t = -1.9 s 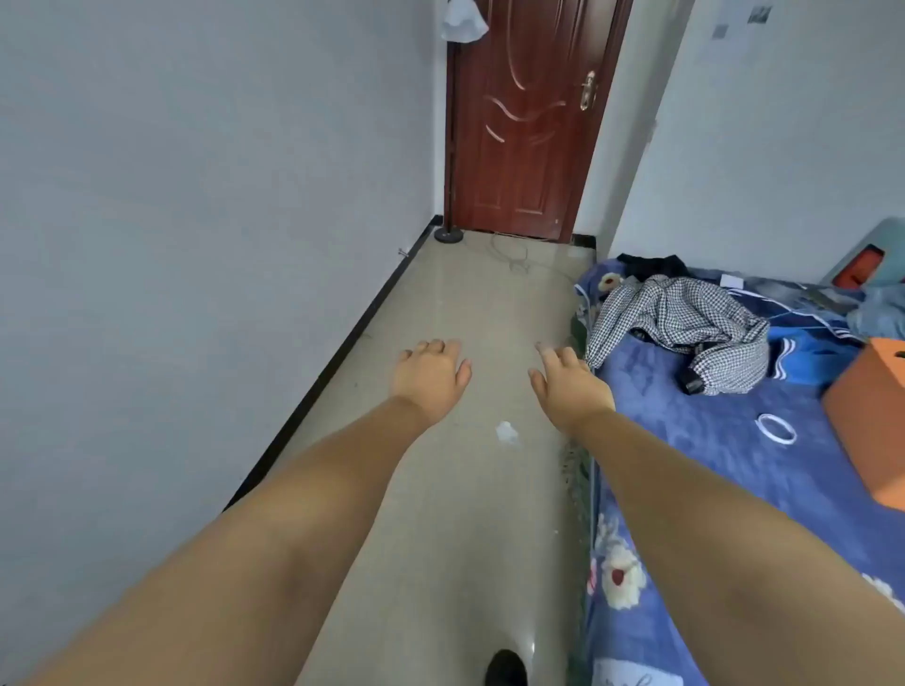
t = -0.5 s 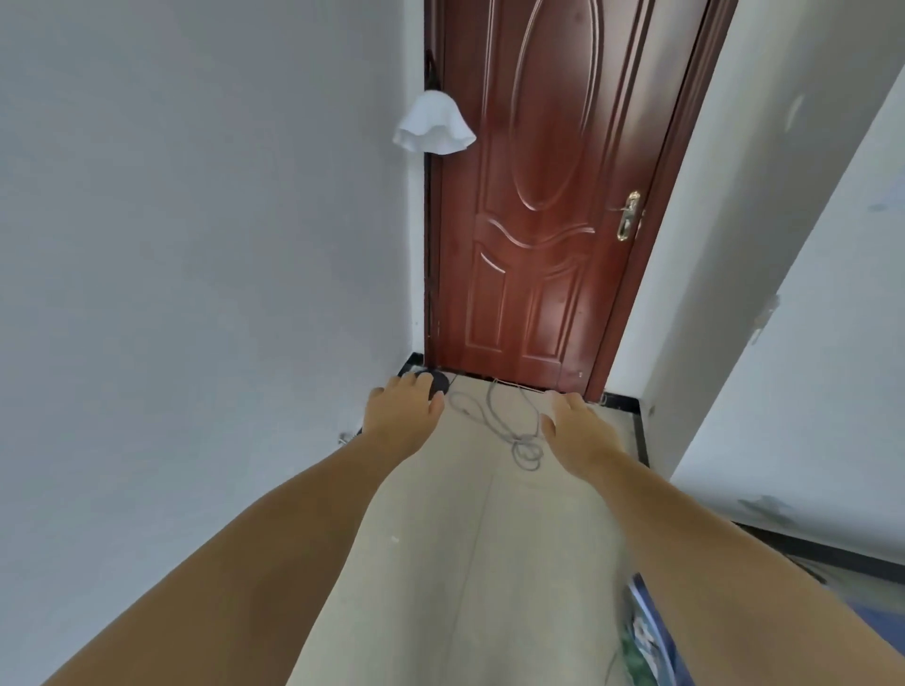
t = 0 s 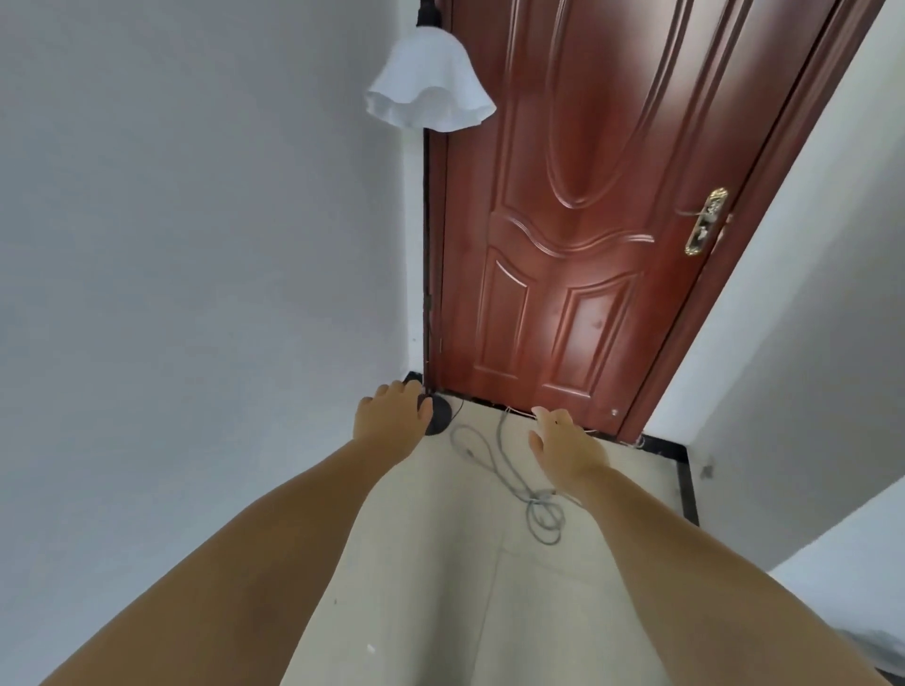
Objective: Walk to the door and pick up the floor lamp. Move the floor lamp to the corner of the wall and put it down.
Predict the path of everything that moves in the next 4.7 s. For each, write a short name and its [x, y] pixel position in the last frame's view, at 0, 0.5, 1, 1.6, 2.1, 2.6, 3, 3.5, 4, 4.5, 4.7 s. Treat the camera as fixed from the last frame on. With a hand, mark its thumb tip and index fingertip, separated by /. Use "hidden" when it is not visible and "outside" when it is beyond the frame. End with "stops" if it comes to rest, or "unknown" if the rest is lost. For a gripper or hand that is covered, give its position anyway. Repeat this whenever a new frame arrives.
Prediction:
black floor lamp with white shade: [427, 240] [427, 240] [427, 240] [435, 279] [420, 289] [419, 244] [358, 294] outside hidden hidden hidden
black lamp cord with switch and plug: hidden [430, 310] [430, 310] [431, 307] [425, 335] [436, 303] [398, 360] outside hidden hidden hidden
left hand: [426, 394]/[415, 387] [460, 301]/[450, 304] [446, 311]/[428, 314] [432, 297]/[434, 301] [431, 293]/[430, 295] [433, 247]/[438, 245] [384, 290]/[390, 292] outside unknown
right hand: [534, 426]/[535, 415] [518, 317]/[519, 310] [474, 326]/[477, 321] [429, 360]/[438, 351] [426, 361]/[425, 364] [436, 337]/[438, 345] [408, 398]/[410, 408] outside unknown

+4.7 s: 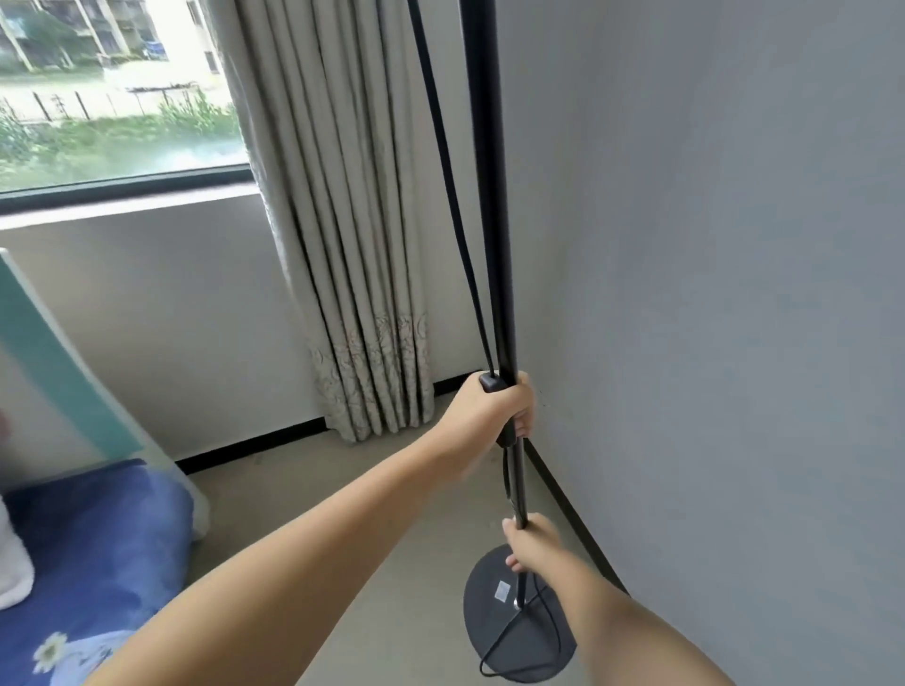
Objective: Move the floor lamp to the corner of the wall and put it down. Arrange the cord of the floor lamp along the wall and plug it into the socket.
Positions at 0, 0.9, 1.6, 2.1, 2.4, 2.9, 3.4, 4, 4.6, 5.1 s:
black floor lamp with white shade: [506, 361] [449, 218] [469, 289] [477, 312] [474, 323] stops
black lamp cord with switch and plug: [506, 481] [445, 276] [466, 321] [474, 337] [472, 351] [501, 365] [518, 343] [521, 337] [524, 346] [545, 374]
left hand: [527, 403]/[509, 414] [453, 227]/[441, 226] [473, 284]/[465, 284] [483, 304]/[475, 305] [478, 309]/[475, 306] [498, 348]/[498, 351] [518, 341]/[517, 342] [522, 335]/[521, 337] [523, 338]/[521, 342] [547, 363]/[543, 373]
right hand: [512, 523]/[505, 532] [455, 325]/[454, 330] [467, 351]/[466, 357] [474, 359]/[472, 366] [472, 361]/[476, 367] [509, 375]/[506, 386] [528, 343]/[527, 345] [529, 334]/[529, 337] [529, 362]/[521, 367] [557, 382]/[553, 390]

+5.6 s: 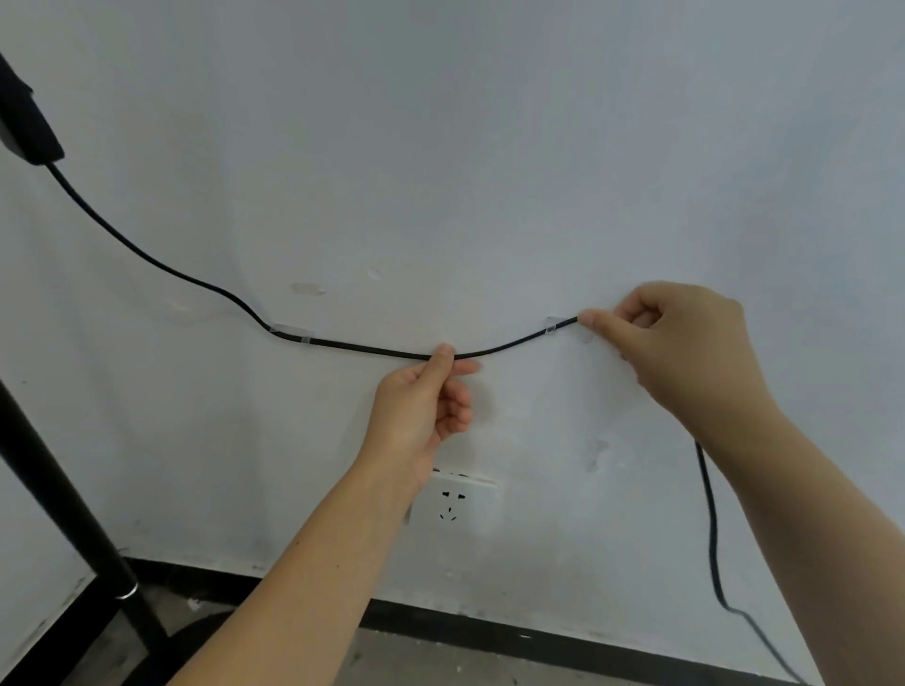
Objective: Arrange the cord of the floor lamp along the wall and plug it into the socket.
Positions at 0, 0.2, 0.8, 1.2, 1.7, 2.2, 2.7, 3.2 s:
black lamp cord with switch and plug: [509, 345] [512, 345] [493, 329] [497, 327] [496, 321] [505, 314] [515, 300] [528, 287]
left hand: [450, 344]/[479, 366] [447, 344]/[478, 363] [566, 444]/[584, 455] [584, 443]/[599, 458] [558, 435]/[562, 458] [483, 626]/[494, 655] [424, 603]/[423, 636] [435, 582]/[435, 598]
right hand: [586, 304]/[615, 337] [614, 354]/[599, 384] [579, 483]/[571, 530] [614, 483]/[633, 536] [572, 492]/[545, 515] [535, 521]/[520, 544] [499, 571]/[494, 591] [523, 577]/[529, 606]

